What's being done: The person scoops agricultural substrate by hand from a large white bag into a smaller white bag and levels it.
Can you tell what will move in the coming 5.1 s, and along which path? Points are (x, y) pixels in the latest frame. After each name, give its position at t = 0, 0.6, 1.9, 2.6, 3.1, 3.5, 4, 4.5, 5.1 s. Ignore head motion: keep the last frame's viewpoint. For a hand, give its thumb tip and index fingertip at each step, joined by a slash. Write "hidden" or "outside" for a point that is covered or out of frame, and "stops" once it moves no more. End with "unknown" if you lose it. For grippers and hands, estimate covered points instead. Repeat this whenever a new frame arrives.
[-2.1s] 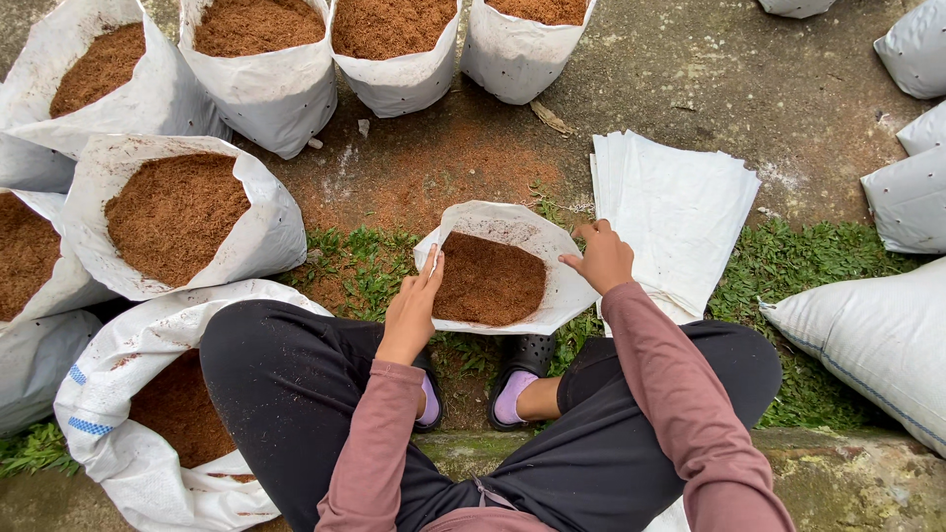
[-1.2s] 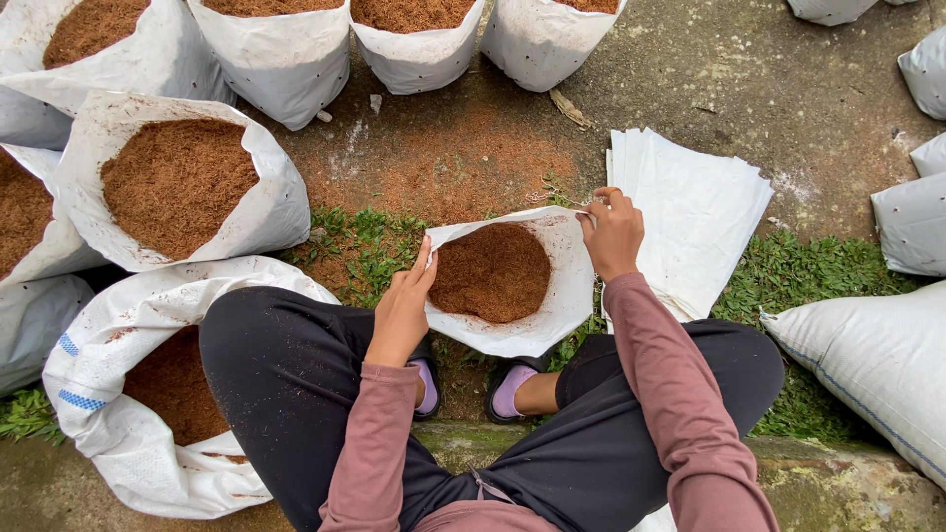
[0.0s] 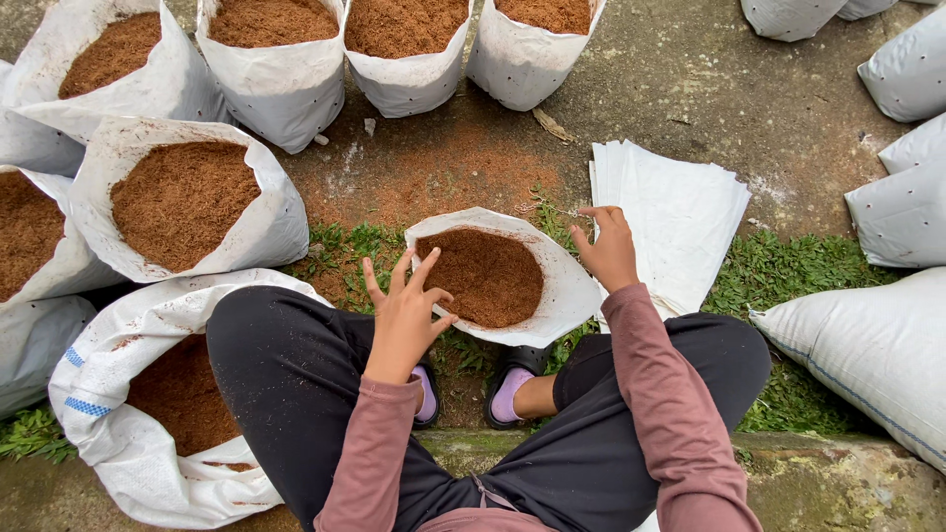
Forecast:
left hand: (457, 325)/(447, 311) (191, 445)/(188, 447) (238, 383)/(240, 386) (247, 431)/(197, 418) (238, 384)/(237, 378) (243, 373)/(230, 367) (246, 377)/(221, 374) (238, 371)/(233, 375) (237, 377)/(229, 381)
right hand: (577, 234)/(581, 219) (282, 220)/(273, 214) (259, 406)/(256, 380) (288, 404)/(327, 374) (265, 384)/(306, 362) (263, 382)/(303, 365) (267, 374)/(309, 361) (260, 370)/(304, 369) (262, 361)/(307, 363)

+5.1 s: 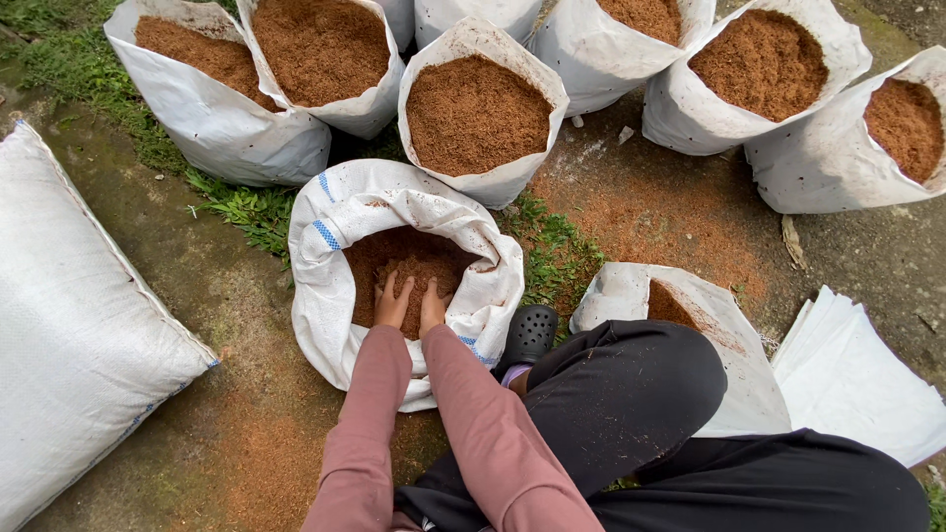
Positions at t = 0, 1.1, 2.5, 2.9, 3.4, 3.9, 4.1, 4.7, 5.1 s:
clump of brown substrate: (412, 285) (399, 284) (380, 278) (372, 263) (356, 251) (348, 246) (337, 242) (434, 191) (749, 281)
left hand: (416, 275)/(399, 270) (390, 270)/(382, 262) (365, 265)/(348, 287) (361, 260)/(344, 274) (343, 254)/(331, 263) (336, 264)/(326, 272) (324, 259)/(317, 264) (422, 197)/(399, 193) (778, 276)/(663, 256)
right hand: (435, 274)/(455, 296) (423, 283)/(453, 287) (373, 280)/(397, 252) (371, 266)/(392, 232) (361, 258)/(375, 225) (348, 255)/(369, 220) (336, 254)/(362, 216) (433, 207)/(466, 171) (762, 301)/(789, 267)

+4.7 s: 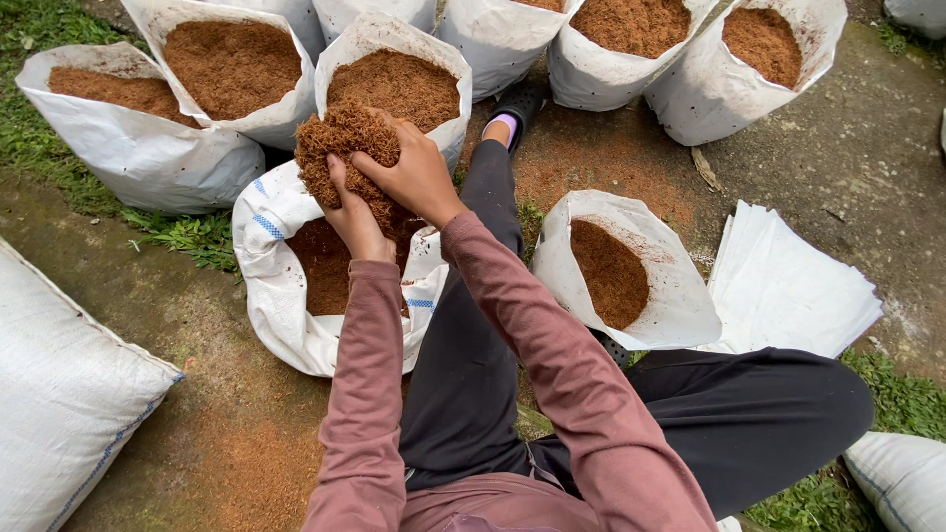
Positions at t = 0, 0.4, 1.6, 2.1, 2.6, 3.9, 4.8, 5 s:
clump of brown substrate: (347, 152) (625, 169) (612, 278) hidden hidden hidden hidden hidden
left hand: (335, 155)/(320, 167) (635, 151)/(561, 174) (586, 299)/(590, 264) (582, 347)/(579, 316) (560, 299)/(556, 305) (562, 289)/(558, 294) (549, 248)/(542, 251) (353, 262)/(353, 259)
right hand: (346, 160)/(372, 131) (633, 178)/(654, 153) (637, 257)/(650, 278) (596, 314)/(581, 315) (578, 272)/(583, 267) (662, 345)/(654, 326) (611, 201)/(608, 175) (422, 208)/(398, 194)

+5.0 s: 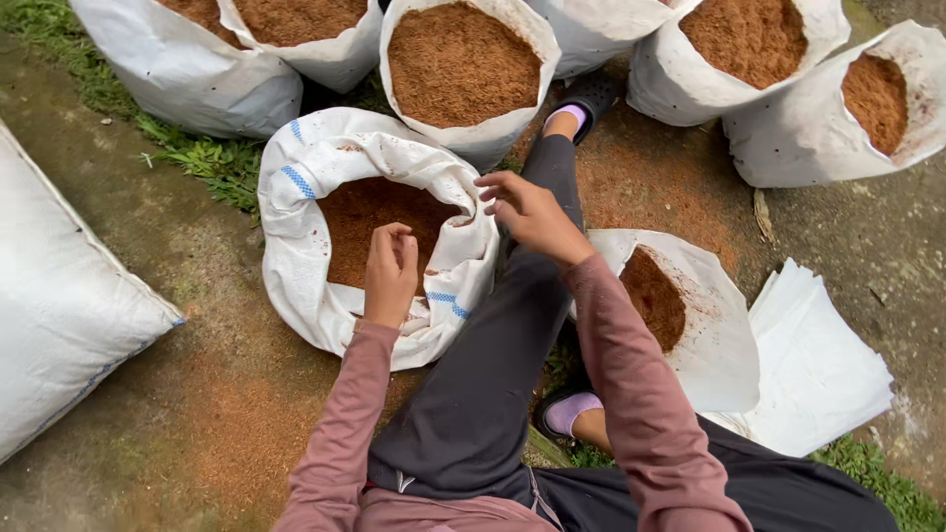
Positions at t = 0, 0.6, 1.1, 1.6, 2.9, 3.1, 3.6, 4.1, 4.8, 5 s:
clump of brown substrate: hidden hidden hidden hidden hidden hidden (395, 252) (393, 244) (381, 237) (376, 234)
left hand: (408, 245)/(408, 239) (352, 196)/(341, 177) (386, 177)/(369, 164) (375, 241)/(374, 231) (376, 247)/(368, 238) (363, 223)/(361, 207) (378, 220)/(375, 220) (389, 222)/(370, 232) (367, 221)/(348, 238) (360, 218)/(344, 235)
right hand: (501, 209)/(478, 184) (430, 211)/(440, 222) (419, 214)/(441, 218) (370, 261)/(387, 253) (392, 257)/(424, 256) (416, 258)/(449, 261) (438, 231)/(445, 254) (412, 230)/(421, 233) (391, 219)/(404, 218) (379, 218)/(396, 213)

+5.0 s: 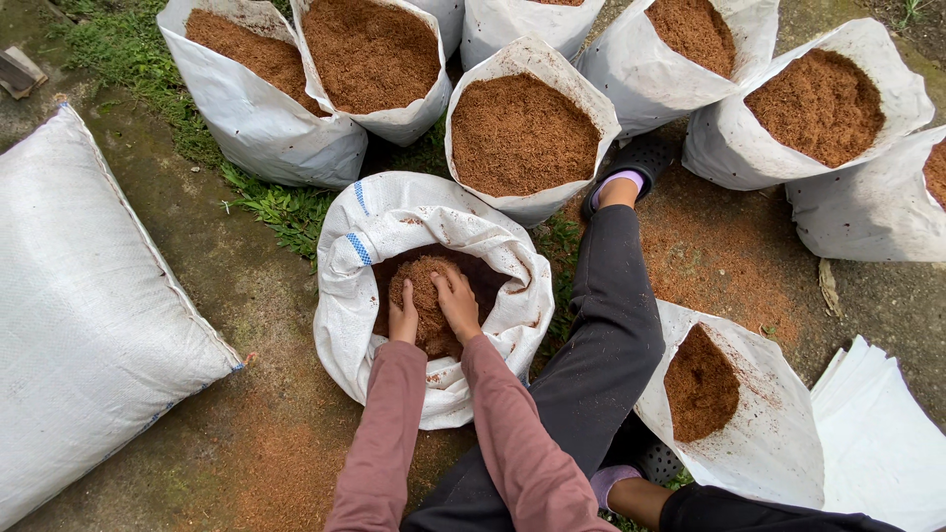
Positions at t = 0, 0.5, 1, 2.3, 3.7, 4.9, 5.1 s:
clump of brown substrate: (424, 291) (418, 290) (409, 287) (404, 279) (425, 241) (749, 403) (727, 404)
left hand: (411, 276)/(393, 288) (400, 284)/(384, 291) (384, 275)/(373, 288) (376, 281)/(358, 284) (400, 258)/(408, 228) (722, 405)/(706, 351) (673, 402)/(704, 358)
right hand: (429, 279)/(444, 271) (412, 277)/(437, 267) (397, 280)/(419, 265) (397, 282)/(415, 260) (411, 271)/(432, 234) (806, 405)/(807, 401) (768, 418)/(792, 427)

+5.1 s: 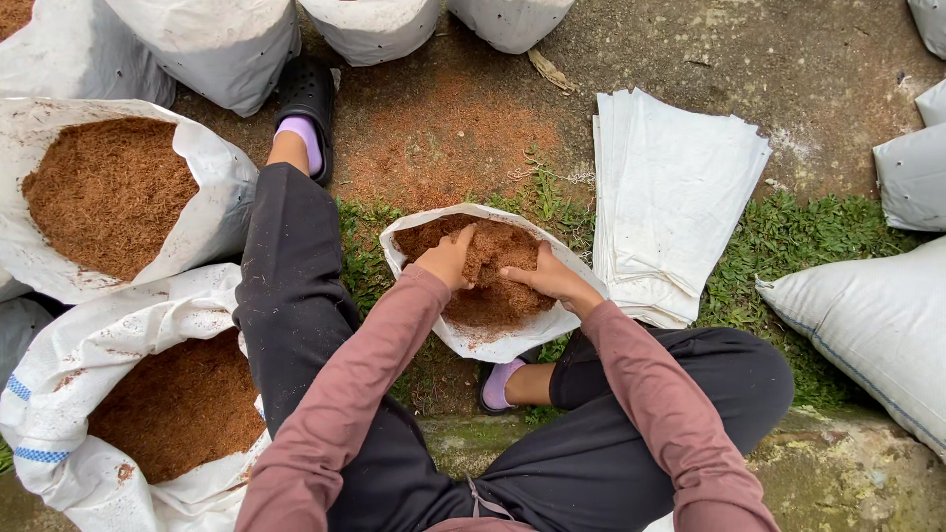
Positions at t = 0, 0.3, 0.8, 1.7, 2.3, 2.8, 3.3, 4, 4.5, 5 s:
left hand: (473, 292)/(469, 235) (452, 281)/(447, 263) (474, 293)/(461, 278) (504, 285)/(494, 258) (464, 250)/(473, 253) (391, 254)/(376, 210) (418, 246)/(425, 227) (421, 282)/(380, 266) (432, 286)/(421, 280) (418, 285)/(410, 288)
right hand: (490, 275)/(536, 250) (503, 263)/(529, 267) (519, 282)/(536, 281) (507, 256)/(501, 258) (470, 293)/(492, 270) (511, 314)/(510, 282) (430, 261)/(460, 237) (467, 287)/(480, 257) (588, 306)/(616, 285) (554, 251)/(566, 272)

